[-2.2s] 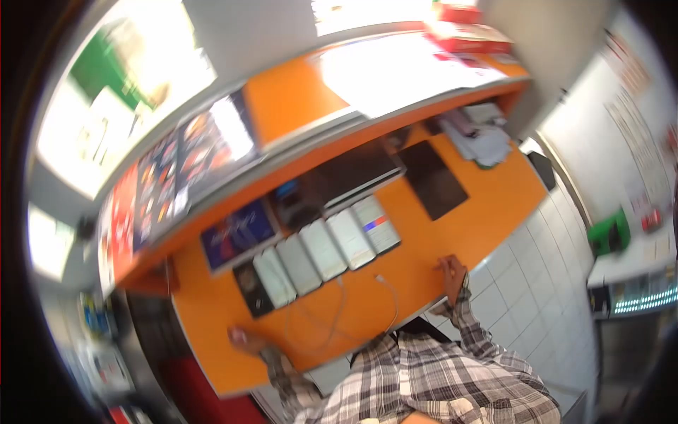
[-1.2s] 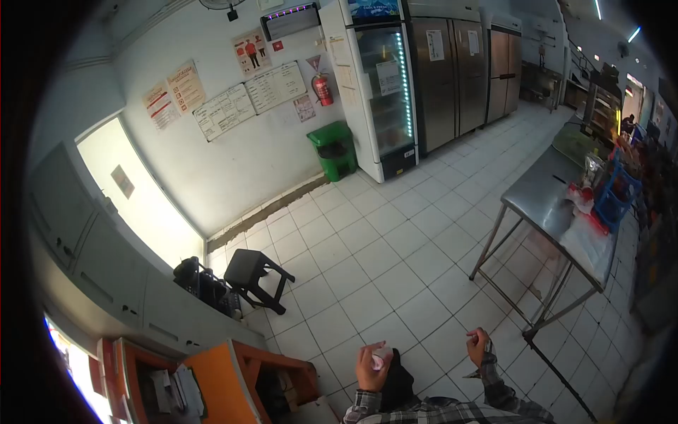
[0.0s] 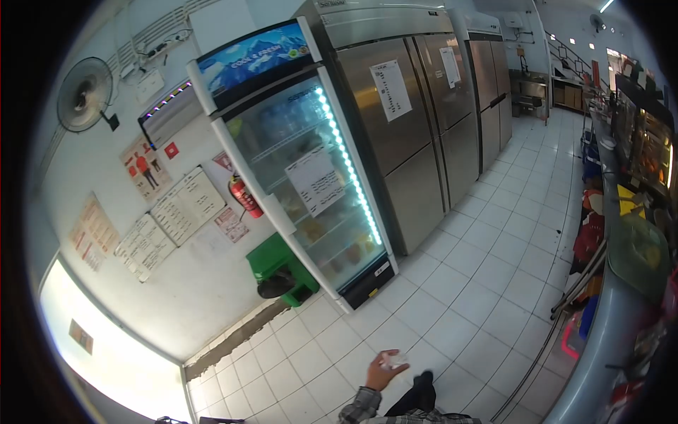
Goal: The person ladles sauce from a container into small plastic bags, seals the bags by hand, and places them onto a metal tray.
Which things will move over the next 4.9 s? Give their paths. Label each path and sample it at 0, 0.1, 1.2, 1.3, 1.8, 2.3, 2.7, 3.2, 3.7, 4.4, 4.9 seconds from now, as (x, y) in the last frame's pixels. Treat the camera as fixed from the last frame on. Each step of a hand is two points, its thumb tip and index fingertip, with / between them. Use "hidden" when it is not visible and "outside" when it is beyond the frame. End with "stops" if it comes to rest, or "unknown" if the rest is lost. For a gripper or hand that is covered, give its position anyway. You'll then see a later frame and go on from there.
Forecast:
bunch of small empty plastic bags: (387, 364) (384, 346) (502, 159) (501, 155) (525, 124) (540, 109) (543, 101) (562, 95) (568, 92) (590, 88) (595, 88)
small clear zip bag: (398, 359) (394, 343) (506, 159) (505, 156) hidden hidden hidden hidden (570, 93) (592, 89) (596, 90)
left hand: (408, 366)/(397, 354) (404, 348)/(391, 338) (509, 161)/(505, 159) (507, 157)/(503, 155) (529, 126)/(529, 125) (544, 110)/(544, 110) (546, 102)/(546, 102) (564, 96)/(565, 96) (570, 94)/(571, 93) (591, 90)/(593, 89) (594, 90)/(598, 90)
right hand: (485, 391)/(487, 390) (487, 379)/(489, 379) (530, 179)/(531, 180) (518, 151)/(518, 150) (528, 125)/(530, 121) (542, 112)/(543, 108) (546, 102)/(546, 99) (564, 94)/(566, 92) (590, 93)/(592, 92) (599, 92)/(600, 91) (602, 90)/(603, 89)

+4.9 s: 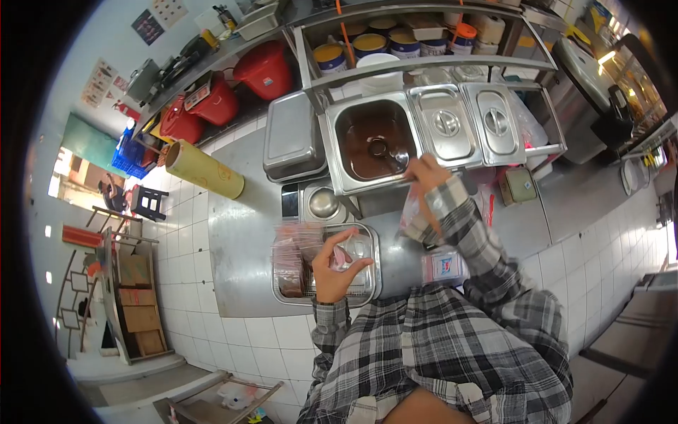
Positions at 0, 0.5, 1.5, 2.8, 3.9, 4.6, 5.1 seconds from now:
black ladle: (395, 161) (398, 164) (406, 162) (402, 152) (413, 141) (416, 102) (419, 88)
bunch of small empty plastic bags: (339, 258) (330, 252) (335, 246) (308, 232) (318, 227) (326, 139) (349, 119)
small clear zip bag: (357, 247) (351, 245) (356, 239) (328, 216) (334, 210) (345, 130) (373, 114)
left hand: (371, 262)/(351, 232) (359, 263)/(346, 228) (367, 260)/(351, 220) (344, 230)/(318, 199) (350, 221)/(325, 196) (359, 143)/(330, 121) (390, 121)/(366, 94)
right hand: (414, 185)/(410, 171) (511, 59)/(520, 1) (417, 174)/(422, 154) (427, 162)/(425, 147) (441, 152)/(441, 136) (451, 115)/(451, 94) (460, 105)/(460, 78)

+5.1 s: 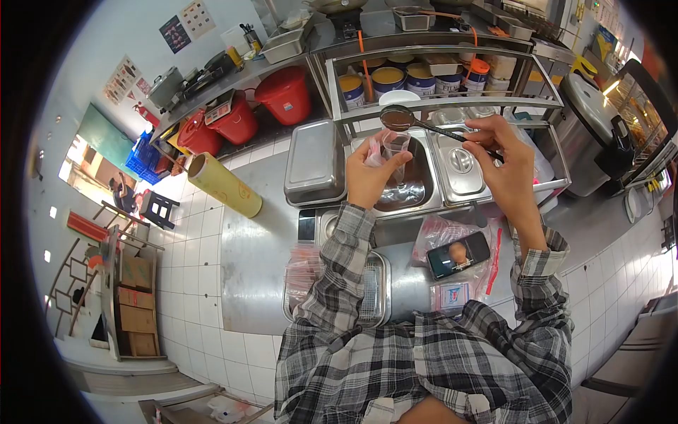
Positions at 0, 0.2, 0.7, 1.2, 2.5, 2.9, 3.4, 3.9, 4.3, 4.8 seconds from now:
black ladle: (436, 129) (436, 128) (436, 123) (428, 134) (429, 197) stops
bunch of small empty plastic bags: (374, 153) (374, 152) (373, 151) (369, 156) (372, 220) (376, 270) (346, 294) (336, 297) (317, 293) (316, 268)
small clear zip bag: (395, 149) (395, 151) (395, 150) (392, 152) (414, 226) (412, 256) (369, 279) (355, 292) (337, 287) (332, 275)
left hand: (410, 157)/(390, 132) (407, 156)/(391, 133) (407, 153)/(392, 132) (404, 157)/(388, 135) (401, 205)/(409, 206) (399, 253)/(397, 253) (366, 285)/(364, 283) (354, 290)/(352, 292) (332, 293)/(330, 291) (325, 268)/(317, 263)
right hand: (471, 145)/(471, 123) (471, 143)/(471, 123) (473, 145)/(469, 129) (467, 166)/(460, 148) (436, 206)/(440, 175) (427, 253)/(434, 230) (382, 280)/(382, 261) (359, 291)/(354, 273) (341, 297)/(338, 280) (342, 278)/(343, 257)

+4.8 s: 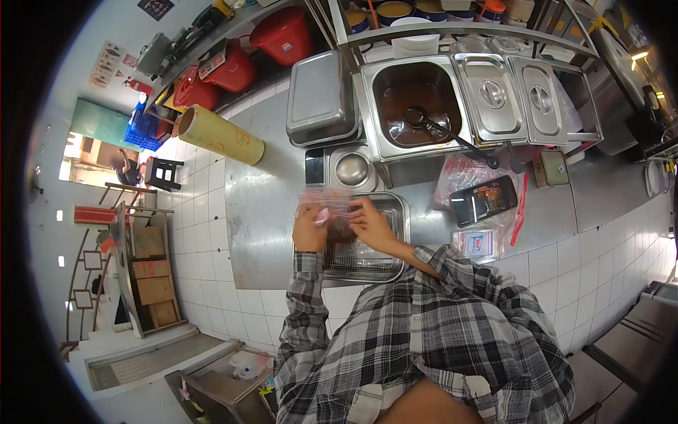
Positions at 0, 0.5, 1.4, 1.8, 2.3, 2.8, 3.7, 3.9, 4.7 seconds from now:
black ladle: (451, 135) (451, 135) (451, 135) (451, 135) (451, 135) (451, 135) (438, 126) (437, 125) (469, 62)
bunch of small empty plastic bags: (322, 216) (360, 219) (354, 207) (381, 216) (392, 217) (403, 216) (373, 213) (366, 211) (370, 112)
small clear zip bag: hidden hidden (394, 208) (406, 214) (411, 207) (423, 208) (393, 202) (387, 201) (395, 102)
left hand: (333, 216)/(324, 210) (357, 201)/(372, 190) (377, 202)/(367, 205) (406, 215)/(403, 210) (406, 211)/(394, 216) (421, 228)/(419, 189) (407, 222)/(391, 177) (399, 220)/(381, 177) (408, 116)/(379, 92)
right hand: (351, 226)/(352, 203) (367, 229)/(371, 200) (414, 211)/(427, 189) (409, 223)/(418, 194) (423, 208)/(416, 191) (429, 215)/(425, 174) (471, 134)/(456, 115) (460, 141)/(450, 124) (519, 92)/(517, 61)

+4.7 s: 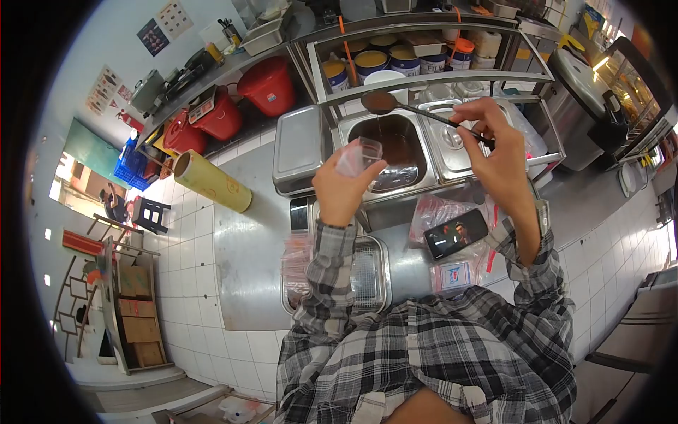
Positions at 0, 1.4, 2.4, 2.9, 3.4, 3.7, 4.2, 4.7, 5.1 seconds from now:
black ladle: (427, 113) (422, 115) (412, 173) stops
bunch of small empty plastic bags: (349, 162) (360, 137) (350, 190) (335, 253) (337, 266) (341, 273) (312, 285) (312, 261) (311, 260)
small clear zip bag: (370, 153) (383, 130) (373, 170) (374, 252) (367, 258) (361, 263) (331, 286) (327, 272) (327, 270)
left hand: (380, 164)/(356, 145) (399, 137)/(378, 116) (387, 185)/(359, 156) (362, 248)/(357, 243) (359, 262)/(356, 260) (361, 269)/(358, 269) (326, 284)/(324, 284) (316, 265)/(311, 255) (319, 269)/(311, 254)
right hand: (467, 132)/(462, 107) (476, 140)/(462, 122) (429, 182)/(426, 151) (383, 248)/(384, 229) (375, 257)/(375, 243) (368, 266)/(364, 252) (340, 286)/(339, 276) (336, 272)/(334, 260) (356, 285)/(349, 272)

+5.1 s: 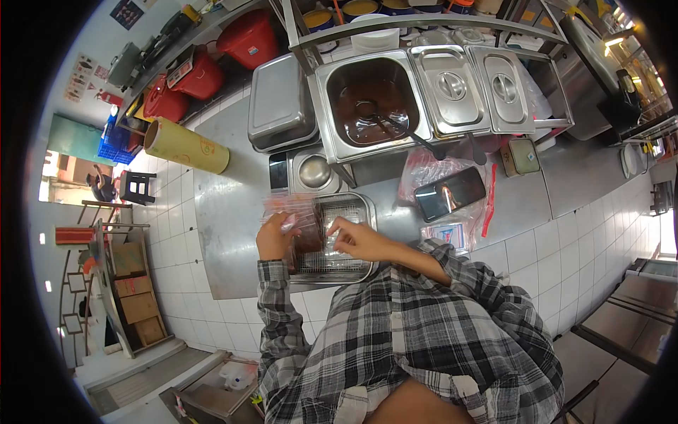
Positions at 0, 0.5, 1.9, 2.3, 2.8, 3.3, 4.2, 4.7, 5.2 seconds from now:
bunch of small empty plastic bags: (289, 223) (272, 225) (346, 227) (348, 227) (337, 225) (347, 225) (356, 221) (358, 231) (343, 229)
small clear zip bag: (307, 232) (288, 243) (306, 229) stops
small clear zip bag: hidden hidden hidden hidden (358, 221) (368, 221) (367, 213) (372, 222) (359, 221)
left hand: (299, 232)/(290, 216) (284, 230)/(273, 219) (351, 216)/(360, 205) (351, 213)/(366, 203) (362, 223)/(359, 222) (373, 223)/(367, 219) (372, 222)/(357, 214) (379, 239)/(372, 208) (367, 241)/(358, 206)
right hand: (338, 249)/(330, 236) (313, 250)/(299, 218) (364, 224)/(364, 196) (364, 221)/(363, 189) (367, 228)/(368, 198) (370, 226)/(381, 185) (383, 226)/(365, 197) (380, 235)/(370, 185) (393, 184)/(386, 160)

